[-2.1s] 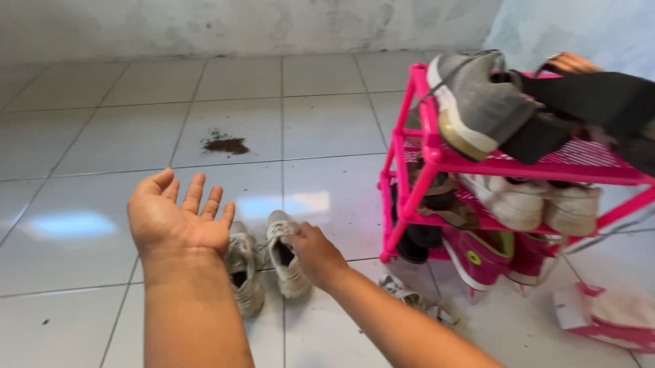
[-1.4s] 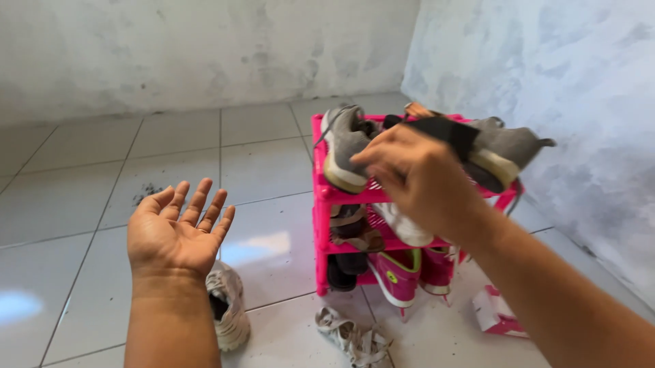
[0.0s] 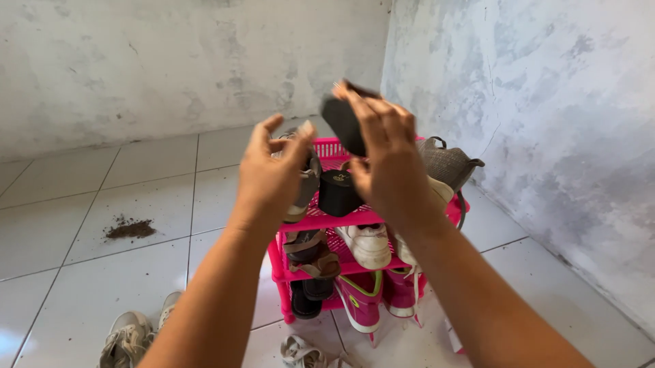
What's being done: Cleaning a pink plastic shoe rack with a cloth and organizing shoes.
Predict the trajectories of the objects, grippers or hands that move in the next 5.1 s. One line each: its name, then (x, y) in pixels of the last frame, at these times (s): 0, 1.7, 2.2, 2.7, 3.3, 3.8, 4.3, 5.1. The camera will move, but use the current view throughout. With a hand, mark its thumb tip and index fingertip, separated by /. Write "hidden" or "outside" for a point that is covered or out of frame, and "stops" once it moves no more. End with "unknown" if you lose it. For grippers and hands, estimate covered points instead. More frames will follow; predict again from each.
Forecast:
black wedge flip-flop with pink straps: (346, 121) hidden (191, 308) (220, 308) (206, 325) stops
black wedge flip-flop with pink straps: (339, 191) (157, 309) (124, 326) (148, 320) (172, 347) stops
gray knit sneaker: (303, 179) (303, 179) (303, 179) (303, 179) (303, 179) (303, 179) (285, 159) (298, 161)
gray knit sneaker: (445, 172) (445, 172) (445, 172) (445, 172) (445, 172) (445, 172) (375, 182) (375, 171)
left hand: (317, 135)/(283, 115) (167, 294)/(177, 298) (157, 307)/(157, 302) (181, 306)/(175, 306) (157, 305)/(120, 312) (166, 255)/(118, 221) (334, 209)/(307, 158) (287, 205)/(282, 173)

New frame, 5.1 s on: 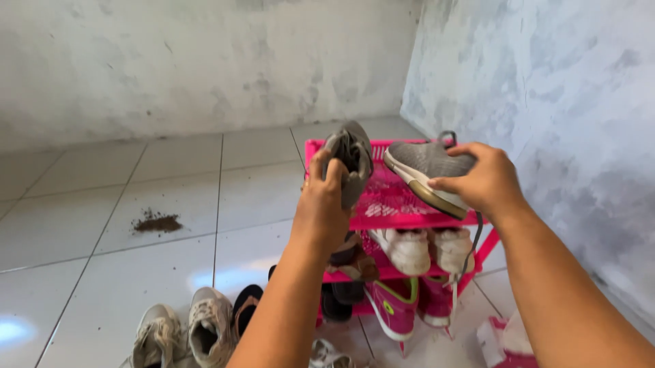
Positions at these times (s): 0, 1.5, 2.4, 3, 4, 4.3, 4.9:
gray knit sneaker: (348, 162) (149, 241) (177, 302) (210, 316) (210, 309) stops
gray knit sneaker: (430, 174) (196, 199) (267, 296) (254, 298) stops
left hand: (343, 204)/(343, 171) (170, 255)/(125, 230) (196, 348)/(169, 320) (228, 355)/(207, 323) (296, 191)/(288, 195) (323, 214)/(306, 190) (311, 213)/(306, 187)
right hand: (431, 187)/(447, 154) (241, 179)/(224, 186) outside/(243, 335) (291, 336)/(286, 304) (448, 204)/(455, 180) (449, 229)/(453, 207) (458, 259)/(456, 241)

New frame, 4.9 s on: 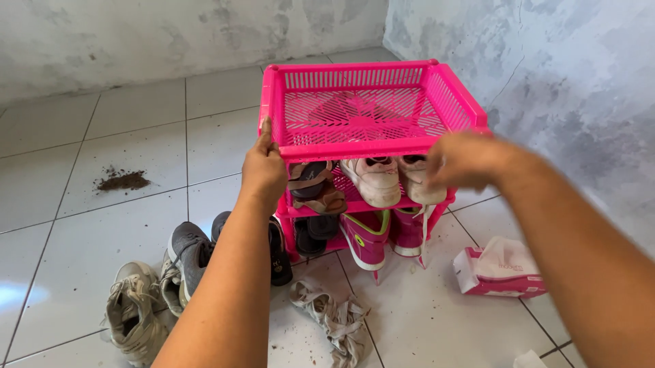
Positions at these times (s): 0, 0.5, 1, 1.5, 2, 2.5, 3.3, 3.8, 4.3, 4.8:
cream lace-up sneaker: (372, 182) (374, 184) (373, 194) (334, 209) (157, 273) (20, 282) outside outside outside outside
cream lace-up sneaker: (422, 181) (427, 170) (428, 202) (434, 207) (236, 270) (150, 289) (88, 304) (96, 353) stops
left hand: (275, 146)/(268, 118) (280, 146)/(269, 120) (277, 145)/(267, 118) (255, 141)/(244, 128) (189, 213)/(175, 225) (37, 268)/outside (19, 334)/outside (6, 317)/(5, 325) (166, 237)/(178, 237) (282, 209)/(292, 212)
right hand: (432, 185)/(432, 167) (383, 197)/(391, 158) (384, 200)/(385, 170) (355, 188)/(379, 176) (211, 266)/(199, 235) (129, 297)/(111, 287) (60, 343)/(52, 328) (115, 276)/(110, 256) (311, 213)/(312, 194) (329, 225)/(297, 185)

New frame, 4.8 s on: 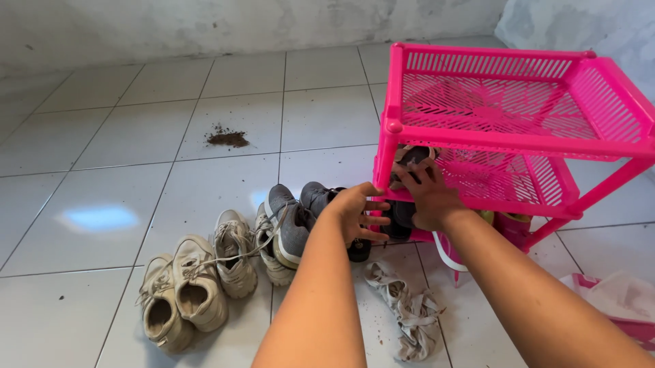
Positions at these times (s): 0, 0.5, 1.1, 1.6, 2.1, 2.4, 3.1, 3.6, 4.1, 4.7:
pair of brown strappy sandals: (412, 167) (415, 168) (427, 220) (259, 222) (178, 247) (198, 265) (189, 273) stops
pair of pink high-top sneakers: (491, 233) (491, 233) (491, 233) (491, 233) (491, 233) (491, 233) (491, 233) (474, 241) (472, 243) (472, 269)
left hand: (378, 190)/(383, 196) (368, 185)/(376, 195) (381, 218)/(384, 226) (248, 228)/(258, 225) (154, 256)/(144, 252) (170, 245)/(120, 242) (274, 200)/(280, 204) (398, 192)/(400, 198) (384, 182)/(390, 186) (355, 183)/(360, 185)
right hand: (421, 217)/(394, 170) (430, 193)/(414, 162) (385, 282)/(372, 243) (349, 226)/(348, 231) (306, 240)/(307, 246) (309, 235)/(307, 241) (465, 202)/(455, 204) (476, 259)/(479, 223) (462, 273)/(474, 242) (443, 241)/(463, 234)

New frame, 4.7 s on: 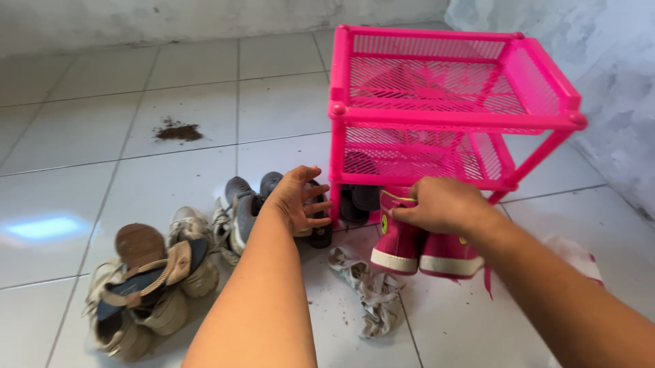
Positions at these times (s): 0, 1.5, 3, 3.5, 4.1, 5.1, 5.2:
pair of pink high-top sneakers: (425, 240) (159, 249) (534, 251) stops
pair of flat black flip-flops: (359, 201) (359, 201) (359, 201) (352, 199) (374, 199) (615, 251) (613, 240)
left hand: (313, 167)/(320, 170) (137, 200)/(151, 210) (305, 173)/(307, 184) (314, 178)/(313, 181) (311, 177)/(314, 176) (330, 173)/(329, 176) (329, 174)/(329, 177)
right hand: (396, 215)/(415, 208) (192, 273)/(178, 252) (453, 256)/(457, 224) (355, 221)/(369, 200) (388, 205)/(390, 203) outside outside

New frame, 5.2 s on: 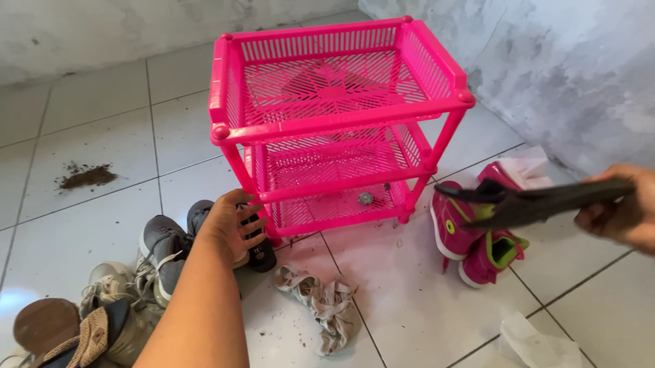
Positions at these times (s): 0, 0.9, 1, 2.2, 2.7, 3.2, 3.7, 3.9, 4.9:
pink plastic shoe rack: (336, 126) (336, 126) (336, 126) (331, 127) (348, 135) (339, 131) (343, 129) (347, 122) (340, 131)
dirty beige cloth: (322, 305) (322, 305) (322, 305) (338, 112) (302, 144) (312, 88) (376, 65) (300, 64) (362, 23)
pair of flat black flip-flops: (532, 201) (433, 210) stops
left hand: (249, 193)/(253, 195) (236, 191)/(242, 184) (234, 192)/(241, 182) (244, 119)/(224, 109) (248, 114)/(224, 114) (240, 118)/(198, 80) (243, 120)/(205, 79) (239, 115)/(201, 78) (240, 112)/(198, 85)
right hand: (601, 177)/(590, 183) (413, 257)/(403, 249) (387, 284)/(369, 276) (359, 99)/(354, 81) (321, 132)/(305, 126) (322, 102)/(313, 102) (376, 76)/(383, 51) (268, 90)/(264, 72) (375, 26)/(371, 15)

